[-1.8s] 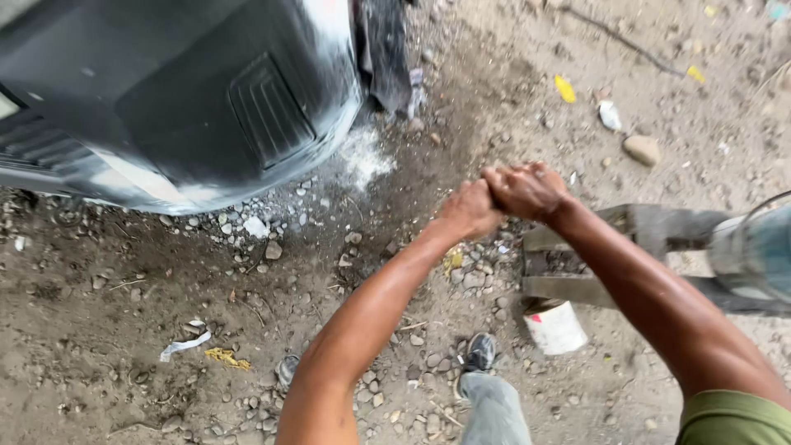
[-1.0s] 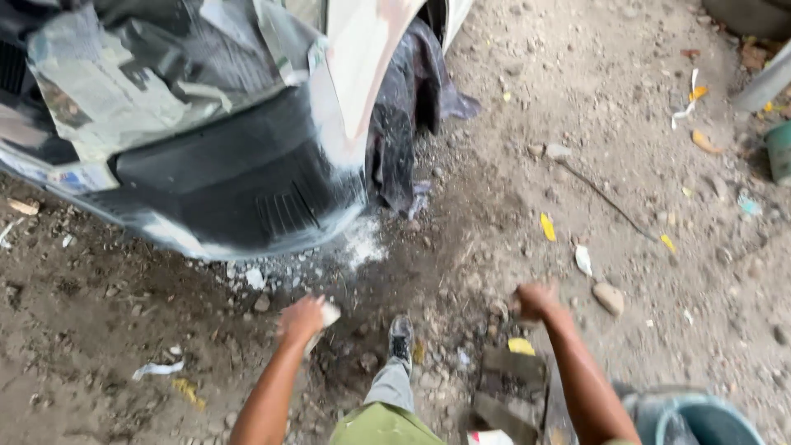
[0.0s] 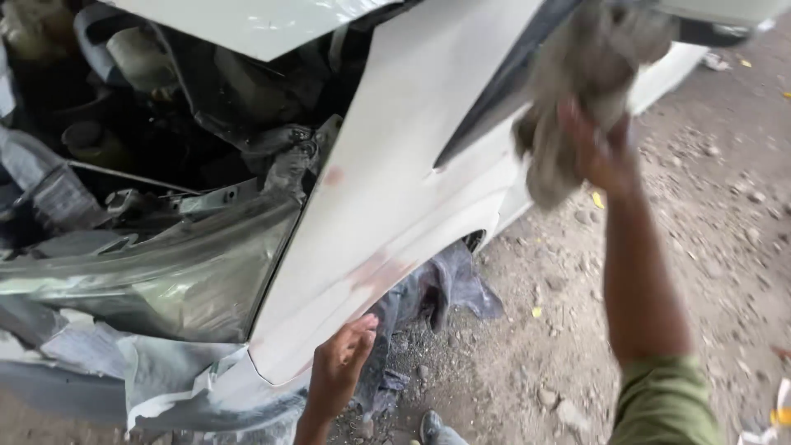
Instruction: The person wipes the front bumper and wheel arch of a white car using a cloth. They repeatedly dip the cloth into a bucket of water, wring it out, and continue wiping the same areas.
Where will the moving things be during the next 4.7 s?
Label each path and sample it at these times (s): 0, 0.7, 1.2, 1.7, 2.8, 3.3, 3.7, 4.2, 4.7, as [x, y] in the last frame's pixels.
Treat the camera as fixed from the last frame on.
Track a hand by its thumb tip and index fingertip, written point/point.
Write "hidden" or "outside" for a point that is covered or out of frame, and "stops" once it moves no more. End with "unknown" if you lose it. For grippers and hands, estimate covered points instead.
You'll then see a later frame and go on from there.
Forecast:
beige wiping cloth: [583, 87] [359, 134] [593, 38] [480, 134] [571, 100] [472, 225] [477, 244] [447, 175] [493, 173]
left hand: [370, 340]/[373, 325] [397, 313]/[394, 311] [393, 337]/[387, 335] [438, 300]/[427, 301] [483, 283]/[471, 283] [475, 284]/[471, 270] [489, 251]/[462, 235] [458, 180]/[459, 167] [495, 180]/[504, 170]
right hand: [553, 139]/[561, 111] [361, 170]/[359, 125] [516, 45]/[554, 24] [454, 139]/[468, 121] [537, 111]/[534, 109] [489, 239]/[467, 234] [541, 249]/[510, 241] [578, 271]/[569, 266] [548, 225]/[537, 218]

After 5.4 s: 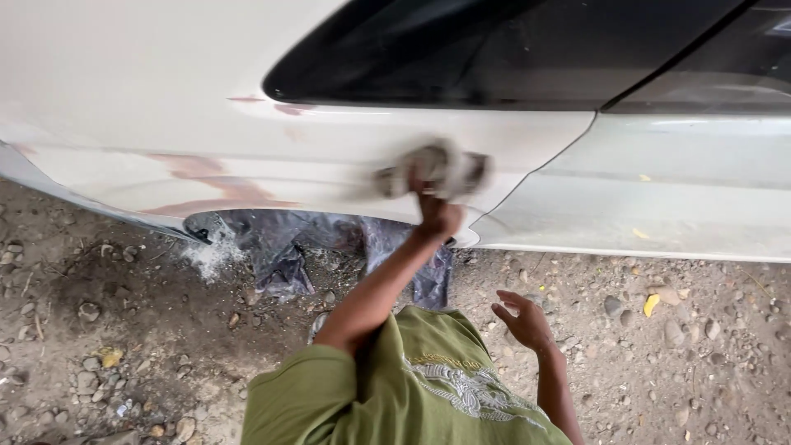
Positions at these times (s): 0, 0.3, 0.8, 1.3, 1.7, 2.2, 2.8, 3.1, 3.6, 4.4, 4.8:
beige wiping cloth: [433, 171] [515, 200] [451, 272] [553, 145] [474, 216] [471, 176] [580, 211] [378, 273] [231, 215] [3, 125] [40, 175]
left hand: [452, 177]/[464, 165] [507, 208]/[530, 192] [436, 287]/[439, 258] [375, 300]/[373, 282] [315, 311]/[313, 295] [297, 319]/[296, 306] [339, 296]/[339, 275] [343, 287]/[378, 247] [266, 287]/[265, 233] [154, 359]/[157, 344] [162, 392]/[169, 382]
right hand: [491, 307]/[494, 294] [490, 290]/[491, 276] [483, 273]/[457, 258] [536, 149]/[609, 137] [467, 225]/[501, 215] [462, 175]/[476, 173] [576, 220]/[583, 201] [435, 250]/[433, 180] unknown

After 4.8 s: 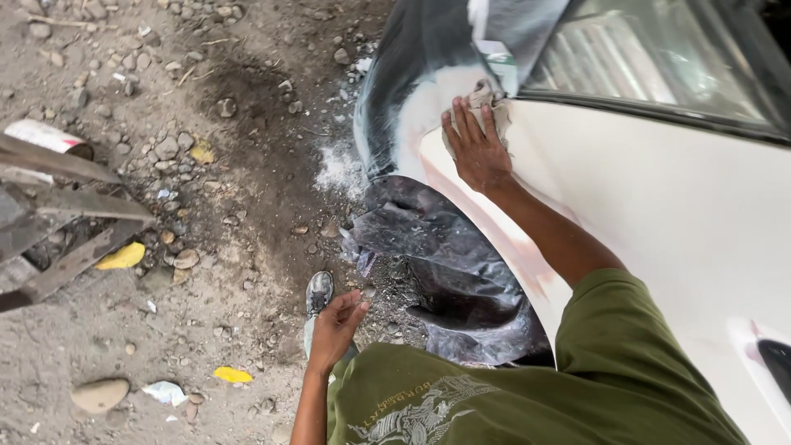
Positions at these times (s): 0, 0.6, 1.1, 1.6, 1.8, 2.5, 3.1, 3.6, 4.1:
beige wiping cloth: [483, 111] [488, 207] [600, 384] [458, 333] [439, 221] [575, 384] [507, 370] outside [485, 305]
left hand: [365, 306]/[357, 293] [384, 353]/[377, 336] [472, 403]/[469, 383] [449, 307]/[466, 310] [435, 202]/[448, 214] [599, 394]/[582, 384] [506, 367]/[508, 367] [521, 440]/[510, 431] [475, 285]/[485, 287]
right hand: [455, 149]/[448, 112] [492, 257]/[483, 237] [580, 402]/[567, 377] [493, 379]/[519, 337] [503, 392]/[514, 374] outside outside outside [526, 355]/[540, 332]

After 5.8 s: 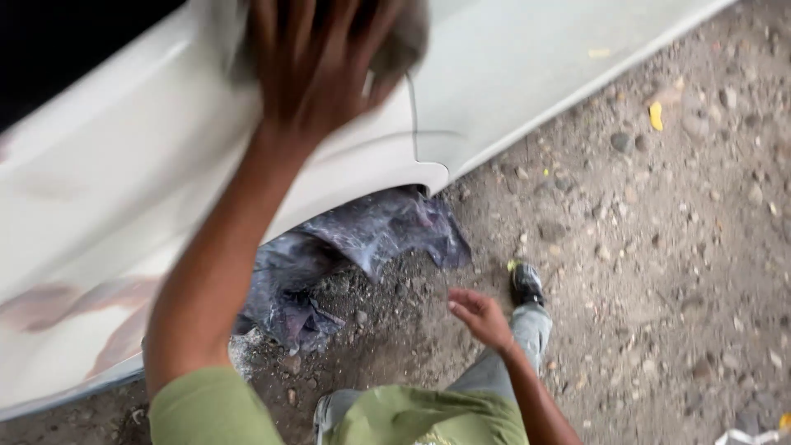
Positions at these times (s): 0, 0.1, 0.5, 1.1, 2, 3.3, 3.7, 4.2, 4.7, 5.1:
beige wiping cloth: [328, 35] [371, 78] [443, 150] [431, 189] [426, 249] [468, 162] [453, 218] [428, 331] [423, 340] [378, 355]
right hand: [452, 306]/[447, 294] [477, 295]/[473, 283] [486, 242]/[484, 236] [498, 234]/[500, 226] [479, 258]/[482, 237] [509, 231]/[509, 221] [500, 239]/[502, 231] [444, 334]/[438, 318] [438, 352]/[435, 342] [396, 382]/[385, 352]

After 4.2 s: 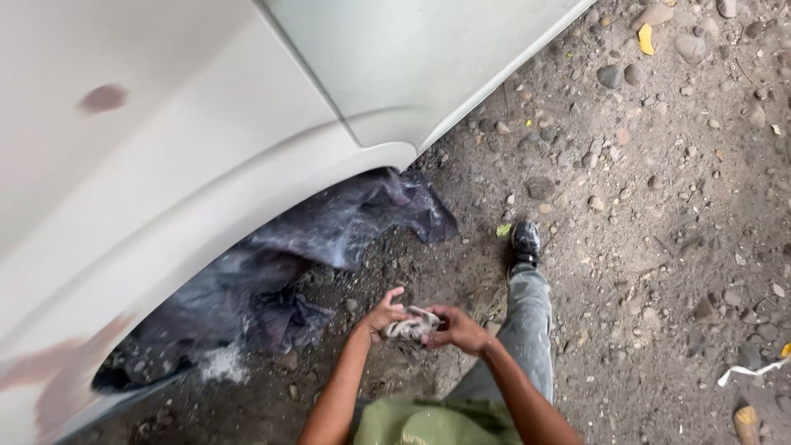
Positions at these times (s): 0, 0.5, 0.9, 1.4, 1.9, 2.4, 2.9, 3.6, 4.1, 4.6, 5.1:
beige wiping cloth: [410, 325] [400, 347] [356, 365] [390, 271] outside outside outside outside outside [122, 414] outside
left hand: [415, 317]/[404, 286] [369, 350]/[375, 331] [331, 356]/[340, 348] [283, 389]/[291, 355] outside outside outside outside outside outside outside
right hand: [425, 331]/[419, 312] [415, 362]/[410, 354] [372, 404]/[356, 372] [389, 257]/[387, 256] outside outside outside outside outside [121, 410]/[120, 403] outside

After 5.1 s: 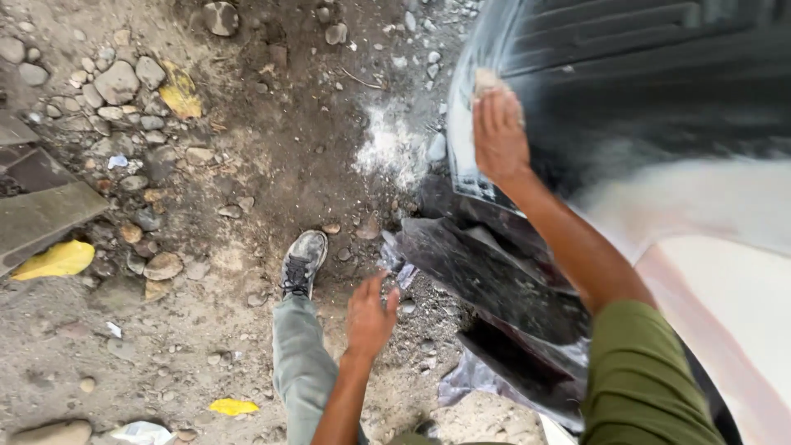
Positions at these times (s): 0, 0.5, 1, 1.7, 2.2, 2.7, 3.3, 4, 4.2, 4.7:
beige wiping cloth: [488, 87] [485, 183] [454, 170] [328, 420] hidden outside outside outside outside outside
left hand: [391, 289]/[376, 271] [366, 289]/[355, 279] [373, 291]/[364, 280] [304, 430]/[312, 387] outside outside outside outside outside outside
right hand: [483, 128]/[478, 92] [494, 213]/[490, 193] [458, 206]/[457, 188] outside/[349, 377] [368, 428]/[372, 388] outside outside outside outside outside

